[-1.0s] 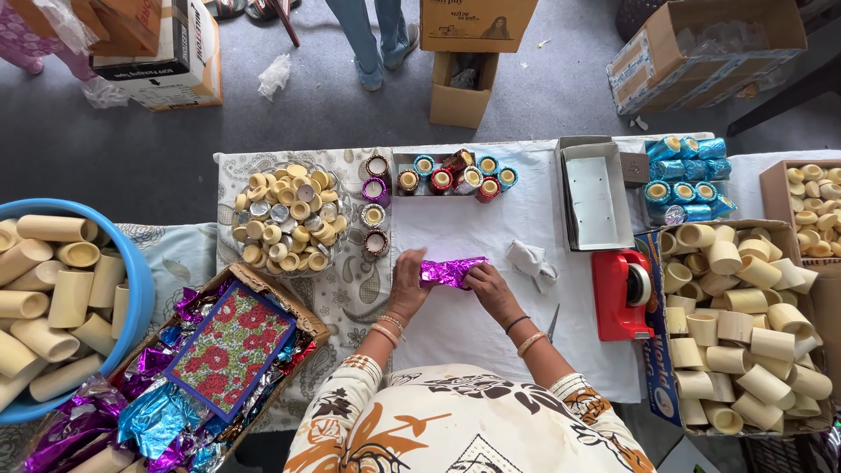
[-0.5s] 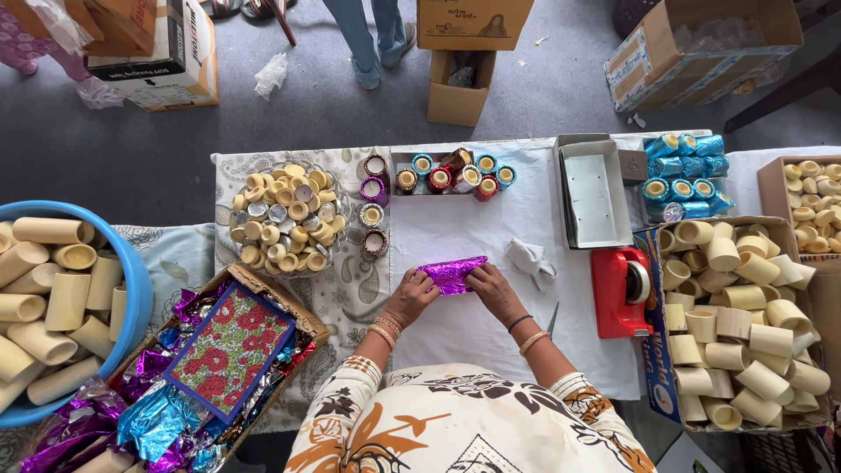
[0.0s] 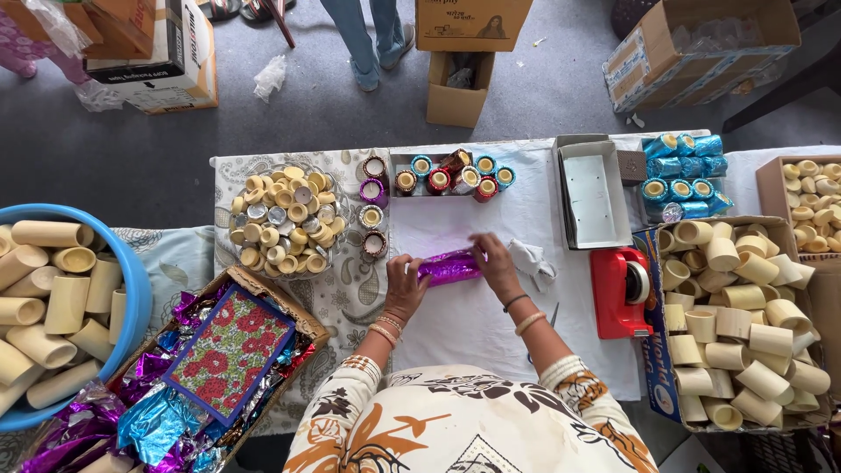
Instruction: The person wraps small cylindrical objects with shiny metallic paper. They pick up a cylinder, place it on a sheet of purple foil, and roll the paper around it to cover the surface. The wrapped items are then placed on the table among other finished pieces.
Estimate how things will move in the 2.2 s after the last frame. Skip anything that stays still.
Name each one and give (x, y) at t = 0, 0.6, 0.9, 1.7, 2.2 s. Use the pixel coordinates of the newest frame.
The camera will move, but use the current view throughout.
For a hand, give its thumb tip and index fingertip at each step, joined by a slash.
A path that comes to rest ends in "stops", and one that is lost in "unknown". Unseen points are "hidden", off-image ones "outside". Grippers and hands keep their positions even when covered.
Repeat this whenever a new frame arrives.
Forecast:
left hand: (429, 277)/(421, 258) (438, 290)/(421, 263) (423, 291)/(416, 277) (425, 292)/(421, 294) (424, 293)/(416, 289)
right hand: (473, 248)/(472, 239) (476, 286)/(482, 260) (486, 302)/(485, 281) (475, 284)/(478, 279) (475, 282)/(483, 277)

